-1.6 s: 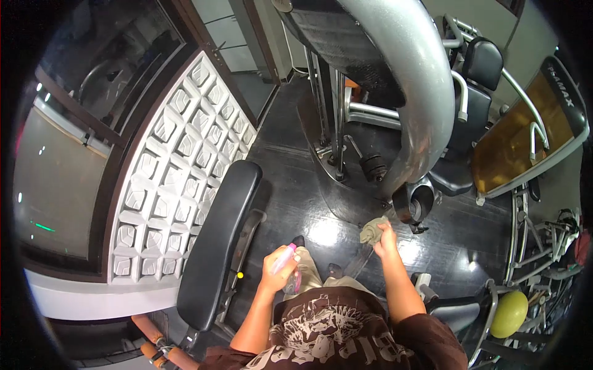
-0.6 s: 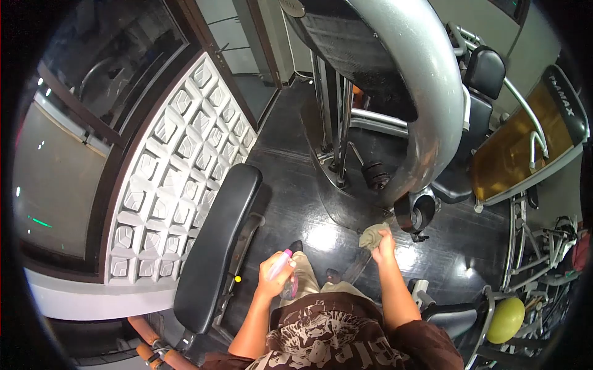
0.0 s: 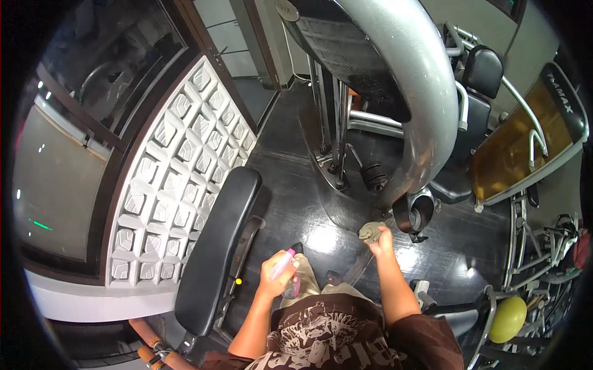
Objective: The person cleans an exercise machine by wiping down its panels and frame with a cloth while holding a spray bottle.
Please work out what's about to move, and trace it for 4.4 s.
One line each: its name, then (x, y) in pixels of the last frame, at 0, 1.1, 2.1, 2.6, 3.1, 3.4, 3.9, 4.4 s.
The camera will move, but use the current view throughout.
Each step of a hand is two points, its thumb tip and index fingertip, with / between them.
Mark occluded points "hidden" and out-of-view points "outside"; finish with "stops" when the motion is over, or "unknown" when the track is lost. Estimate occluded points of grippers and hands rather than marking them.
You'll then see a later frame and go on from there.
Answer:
olive green cloth: (371, 232) (364, 223) (360, 232) (359, 228) (361, 215) (362, 224) (363, 231) (359, 230)
right hand: (377, 227)/(373, 222) (372, 217)/(365, 213) (368, 225)/(361, 219) (367, 221)/(358, 215) (368, 211)/(360, 204) (370, 218)/(361, 213) (370, 225)/(363, 220) (367, 223)/(359, 219)

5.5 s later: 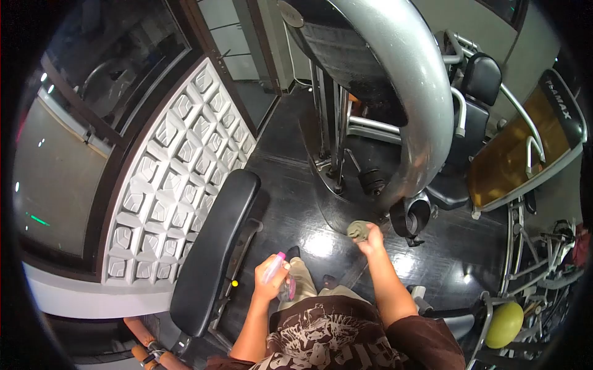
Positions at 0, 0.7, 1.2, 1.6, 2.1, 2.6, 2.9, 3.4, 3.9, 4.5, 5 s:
pink spray bottle: (277, 271) (273, 263) (264, 230) (258, 215) (246, 212) (231, 207) (228, 204) (227, 202) (223, 202) (214, 206) (213, 210)
olive green cloth: (358, 230) (352, 217) (359, 219) (345, 221) (327, 211) (344, 208) (347, 219) (311, 202) (337, 206) (345, 214) (346, 226)
left hand: (287, 266)/(287, 267) (284, 259)/(283, 261) (274, 225)/(274, 226) (270, 212)/(269, 213) (257, 210)/(256, 211) (240, 204)/(241, 206) (238, 200)/(239, 202) (237, 200)/(236, 200) (233, 199)/(232, 200) (224, 204)/(223, 206) (223, 209)/(222, 211)
right hand: (366, 222)/(358, 218) (358, 212)/(352, 208) (368, 214)/(362, 210) (355, 213)/(350, 209) (341, 206)/(339, 203) (354, 205)/(356, 202) (356, 214)/(358, 212) (323, 194)/(325, 194) (346, 205)/(344, 199) (355, 212)/(353, 206) (353, 225)/(356, 220)

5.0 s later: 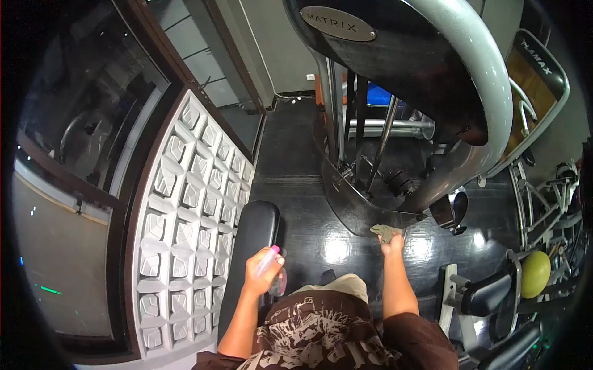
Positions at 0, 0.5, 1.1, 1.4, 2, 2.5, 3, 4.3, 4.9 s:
pink spray bottle: (270, 265) (274, 269) (310, 283) (329, 295) (345, 305) (349, 307) (349, 304) (343, 292) (322, 272)
olive green cloth: (385, 232) (396, 222) (403, 224) (391, 231) (401, 243) (412, 236) (414, 232) (409, 227) (393, 223)
left hand: (282, 260)/(280, 263) (286, 262)/(284, 263) (320, 276)/(319, 277) (341, 288)/(340, 289) (355, 296)/(352, 296) (360, 298)/(357, 299) (360, 295)/(358, 295) (354, 282)/(352, 284) (334, 266)/(333, 266)
right hand: (391, 230)/(392, 224) (406, 219)/(409, 215) (414, 221)/(411, 215) (400, 225)/(395, 222) (404, 237)/(406, 231) (419, 233)/(421, 226) (424, 224)/(424, 220) (418, 223)/(413, 219) (400, 219)/(397, 216)

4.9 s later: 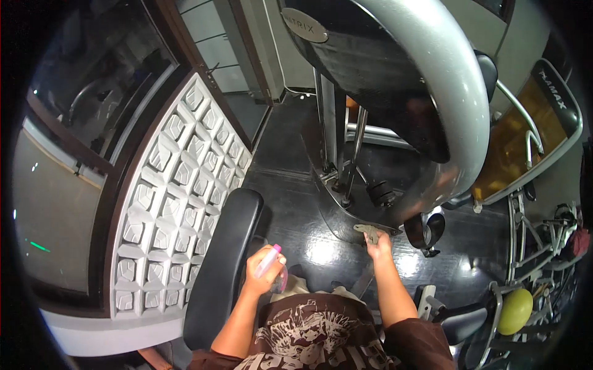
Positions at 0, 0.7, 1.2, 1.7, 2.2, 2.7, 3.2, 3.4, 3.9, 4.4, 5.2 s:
pink spray bottle: (271, 264) (229, 228) (216, 221) (212, 217) (211, 216) (213, 218) (206, 215) (212, 216) (214, 213) (206, 216) (194, 220)
olive green cloth: (368, 232) (352, 222) (341, 218) (334, 215) (331, 216) (339, 205) (323, 195) (311, 185) (321, 192) (326, 181) (351, 213)
left hand: (283, 260)/(282, 261) (240, 225)/(240, 227) (225, 218)/(225, 221) (221, 214)/(221, 217) (221, 214)/(221, 215) (222, 216)/(221, 218) (215, 213)/(215, 216) (221, 215)/(221, 217) (223, 211)/(223, 213) (215, 212)/(215, 214) (202, 216)/(202, 216)
right hand: (375, 230)/(374, 226) (360, 222)/(356, 215) (350, 217)/(345, 210) (341, 217)/(338, 209) (337, 221)/(339, 211) (345, 208)/(341, 199) (330, 197)/(327, 187) (317, 190)/(319, 180) (329, 196)/(326, 187) (330, 200)/(326, 184) (328, 226)/(334, 219)

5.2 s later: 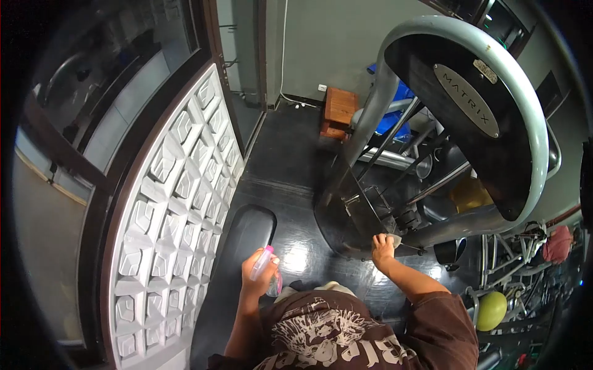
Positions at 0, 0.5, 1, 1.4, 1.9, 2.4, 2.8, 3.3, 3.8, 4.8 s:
pink spray bottle: (264, 265) (267, 275) (274, 277) (284, 286) (300, 281) (301, 275) (300, 274) (299, 269) (310, 261) (398, 238)
olive green cloth: (393, 240) (366, 214) (358, 200) (373, 231) (372, 220) (368, 205) (362, 207) (370, 221) (397, 232) (426, 238)
left hand: (276, 261)/(275, 260) (280, 269)/(279, 268) (285, 268)/(283, 269) (294, 277)/(294, 278) (311, 273)/(310, 275) (312, 266)/(311, 268) (312, 268)/(311, 270) (312, 265)/(311, 267) (323, 258)/(322, 261) (413, 233)/(408, 234)
right hand: (373, 252)/(375, 245) (356, 226)/(357, 222) (350, 212)/(352, 208) (358, 245)/(359, 244) (360, 238)/(362, 236) (357, 220)/(357, 216) (357, 218)/(358, 215) (379, 235)/(374, 229) (393, 232)/(391, 230) (436, 226)/(429, 220)

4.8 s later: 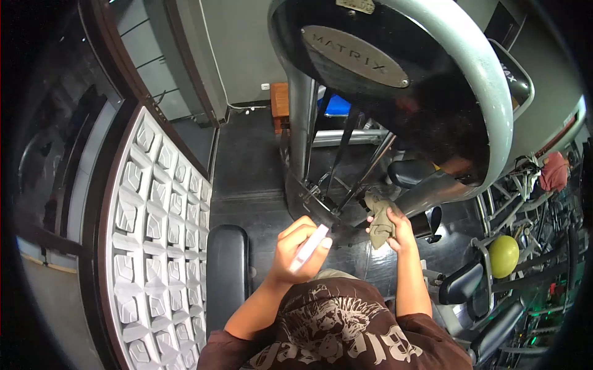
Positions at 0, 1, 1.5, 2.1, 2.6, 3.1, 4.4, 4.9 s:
pink spray bottle: (309, 249) (317, 236) (302, 236) (276, 245) (274, 249) (273, 246) stops
olive green cloth: (382, 222) (380, 171) (363, 183) (360, 184) (370, 172) (390, 159) (378, 163) (388, 162)
left hand: (327, 239)/(322, 240) (333, 226)/(328, 230) (318, 227)/(314, 233) (291, 236)/(290, 240) (290, 242)/(289, 244) (290, 240)/(289, 243) (295, 245)/(293, 243) (294, 243)/(292, 242)
right hand: (388, 207)/(381, 200) (377, 181)/(380, 163) (368, 191)/(363, 173) (360, 190)/(356, 176) (368, 185)/(366, 161) (389, 169)/(390, 142) (376, 174)/(374, 155) (379, 170)/(384, 145)

